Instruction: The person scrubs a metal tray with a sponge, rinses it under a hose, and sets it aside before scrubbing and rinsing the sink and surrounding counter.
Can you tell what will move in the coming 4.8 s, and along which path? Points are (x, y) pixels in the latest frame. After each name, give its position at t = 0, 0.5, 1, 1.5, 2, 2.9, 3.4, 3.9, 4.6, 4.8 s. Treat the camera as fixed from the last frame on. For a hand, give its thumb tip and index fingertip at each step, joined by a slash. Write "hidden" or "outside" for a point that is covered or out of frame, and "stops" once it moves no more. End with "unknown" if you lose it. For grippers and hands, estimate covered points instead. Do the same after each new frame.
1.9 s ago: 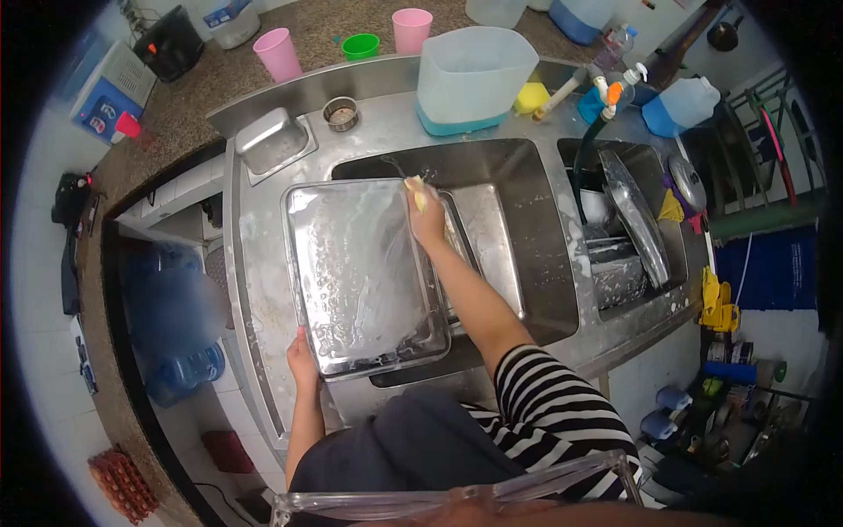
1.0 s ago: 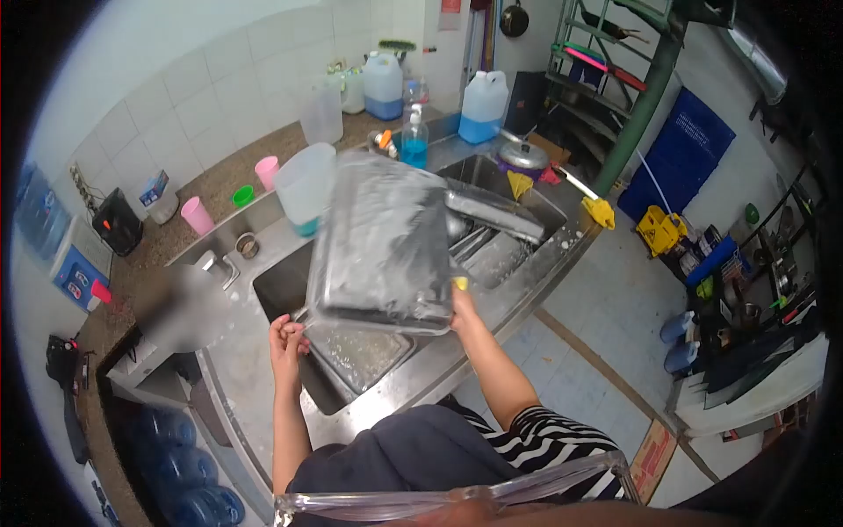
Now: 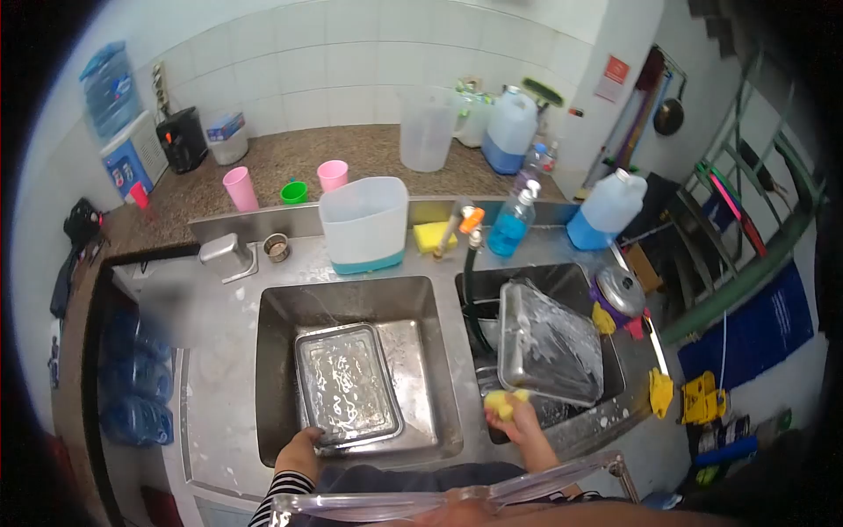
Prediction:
shallow steel tray: (348, 385) (351, 384) (328, 366) (315, 344) (252, 382) (238, 388) stops
yellow sponge: (502, 402) (361, 209) (395, 217) (363, 185) (257, 310) (195, 393) (193, 358) (216, 307) (263, 322) (228, 352)
left hand: (314, 432)/(309, 437) (316, 431)/(311, 432) (320, 408)/(317, 408) (290, 427)/(289, 425) (221, 455)/(217, 438) (195, 431)/(185, 424) (196, 430)/(191, 427) stops
right hand: (506, 395)/(499, 392) (356, 212)/(351, 205) (376, 242)/(371, 241) (385, 188)/(366, 188) (264, 316)/(261, 298) (203, 422)/(202, 413) (195, 361)/(193, 348) (224, 314)/(216, 304) (264, 336)/(270, 328) (227, 368)/(229, 363)

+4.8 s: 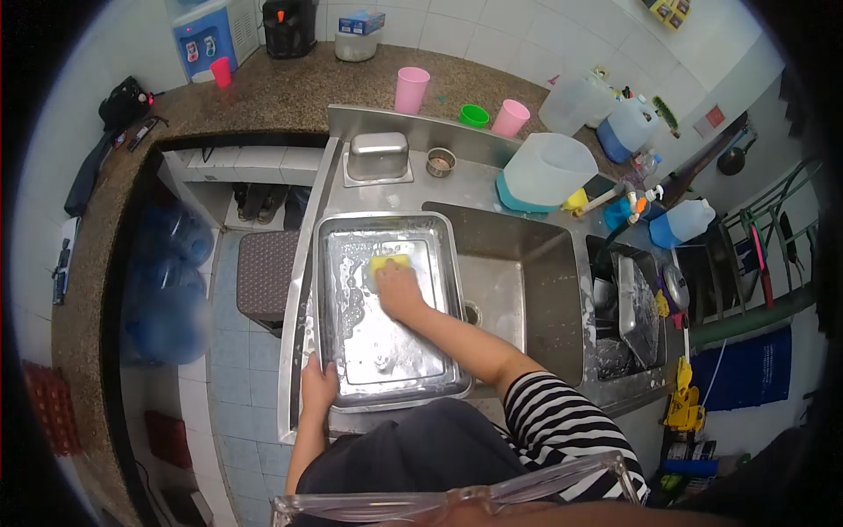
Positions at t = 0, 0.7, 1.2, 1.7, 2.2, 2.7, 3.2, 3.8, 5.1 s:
shallow steel tray: (390, 307) (389, 310) (387, 316) (389, 315) (382, 306) (407, 304) (564, 280) (496, 269) (398, 294)
yellow sponge: (389, 266) (359, 371) (438, 398) (388, 397) (429, 281) (470, 301) (471, 289) (473, 268) (383, 242)
left hand: (331, 366)/(322, 364) (328, 355)/(327, 361) (326, 359)/(315, 358) (326, 360)/(314, 360) (323, 362)/(311, 360) (346, 356)/(331, 357) (545, 304)/(531, 293) (474, 349)/(468, 337) (326, 344)/(320, 343)
right hand: (384, 284)/(385, 279) (378, 382)/(348, 372) (441, 408)/(435, 397) (389, 413)/(394, 407) (429, 282)/(426, 275) (456, 303)/(460, 295) (567, 288)/(575, 279) (486, 280)/(494, 268) (365, 243)/(376, 246)

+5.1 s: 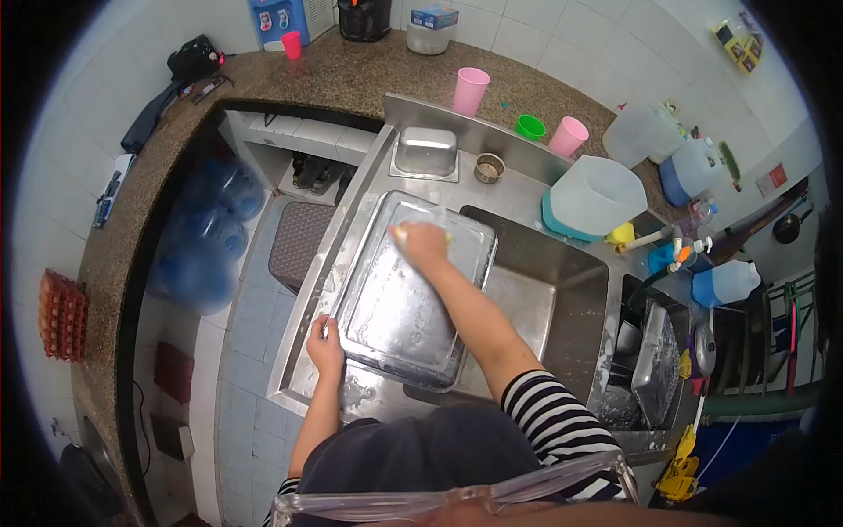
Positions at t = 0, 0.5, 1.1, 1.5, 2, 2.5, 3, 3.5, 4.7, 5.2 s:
shallow steel tray: (414, 290) (410, 287) (418, 297) (447, 305) (506, 324) (506, 314) (494, 309) (478, 314) (505, 340) (515, 347)
yellow sponge: (411, 236) (416, 190) (551, 286) (618, 193) (542, 312) (494, 283) (491, 293) (488, 295) (598, 235) (598, 235)
green hose: (636, 292) (636, 292) (636, 292) (636, 292) (636, 292) (636, 292) (636, 292) (636, 292) (636, 292) (611, 290)
left hand: (332, 320)/(328, 318) (312, 324)/(319, 318) (315, 315)/(325, 311) (352, 325)/(361, 323) (461, 331)/(458, 354) (477, 347)/(478, 370) (474, 349)/(475, 367) (458, 379)/(456, 376) (476, 385)/(467, 384) (476, 387)/(468, 388)
right hand: (390, 233)/(402, 238) (407, 203)/(405, 187) (550, 279)/(559, 279) (641, 216)/(636, 211) (590, 319)/(593, 310) (492, 302)/(498, 284) (500, 294)/(497, 294) (496, 311)/(495, 286) (652, 253)/(657, 244) (602, 338)/(604, 336)

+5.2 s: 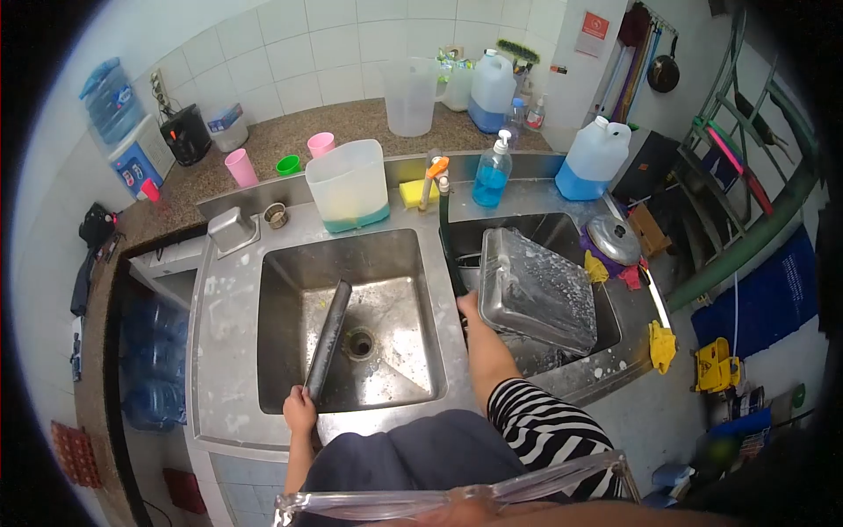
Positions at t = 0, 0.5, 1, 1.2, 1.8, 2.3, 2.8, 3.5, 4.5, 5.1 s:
green hose: (448, 248) (450, 252) (443, 254) (448, 250) (452, 252) (425, 249) stops
left hand: (304, 388)/(303, 391) (307, 390)/(305, 393) (320, 389)/(317, 389) stops
right hand: (461, 296)/(469, 293) (465, 310)/(478, 304) (428, 315)/(433, 296) (459, 313)/(472, 299) (465, 307)/(475, 305) (391, 310)/(404, 297) (420, 162)/(451, 151) (438, 177)/(434, 148) (422, 175)/(434, 166) (417, 164)/(444, 166)

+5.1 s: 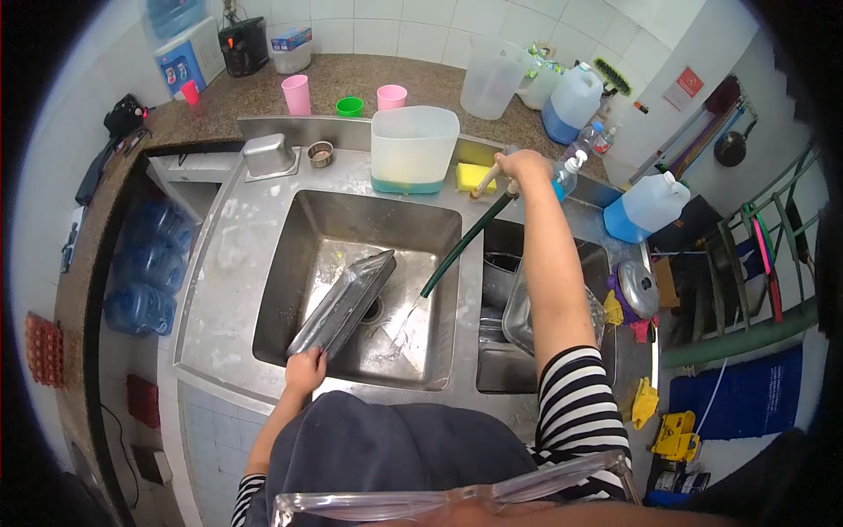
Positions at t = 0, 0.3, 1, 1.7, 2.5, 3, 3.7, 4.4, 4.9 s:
shallow steel tray: (342, 307) (338, 307) (340, 308) (350, 304) (360, 298) stops
orange tap handle: (514, 162) (521, 171) (523, 174) (521, 170) (521, 170) (521, 170) (523, 171) (521, 168) (534, 172)
left hand: (325, 355)/(319, 355) (324, 355)/(319, 355) (324, 355)/(320, 354) (354, 362)/(352, 354) (363, 360)/(364, 343) stops
right hand: (496, 156)/(519, 167) (496, 170)/(516, 174) (513, 188)/(526, 171) (413, 279)/(416, 280) (416, 297)/(422, 303) (505, 152)/(520, 164) (508, 162)/(522, 158) (507, 169)/(520, 162) (432, 274)/(439, 279)

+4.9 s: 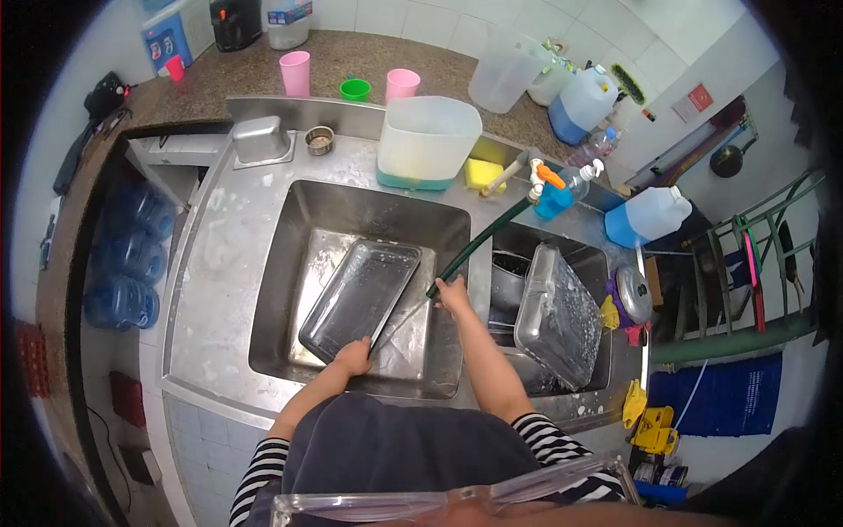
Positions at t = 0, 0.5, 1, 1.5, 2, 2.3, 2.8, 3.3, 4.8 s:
shallow steel tray: (360, 299) (358, 300) (355, 302) (356, 300) (359, 300) (364, 297) (365, 290) (365, 290) (345, 328)
left hand: (366, 361)/(364, 346) (366, 361)/(365, 346) (365, 360)/(365, 347) (368, 355)/(368, 337) (379, 363)/(375, 357) (387, 362)/(382, 355) (399, 324)/(397, 329) (403, 303)/(413, 313) (301, 326)/(262, 309)
right hand: (439, 276)/(444, 280) (535, 175)/(547, 169) (537, 171)/(539, 174) (442, 266)/(450, 266) (415, 279)/(416, 281) (401, 288)/(414, 282) (410, 301)/(406, 306) (405, 305)/(392, 313) (389, 337)/(393, 338)

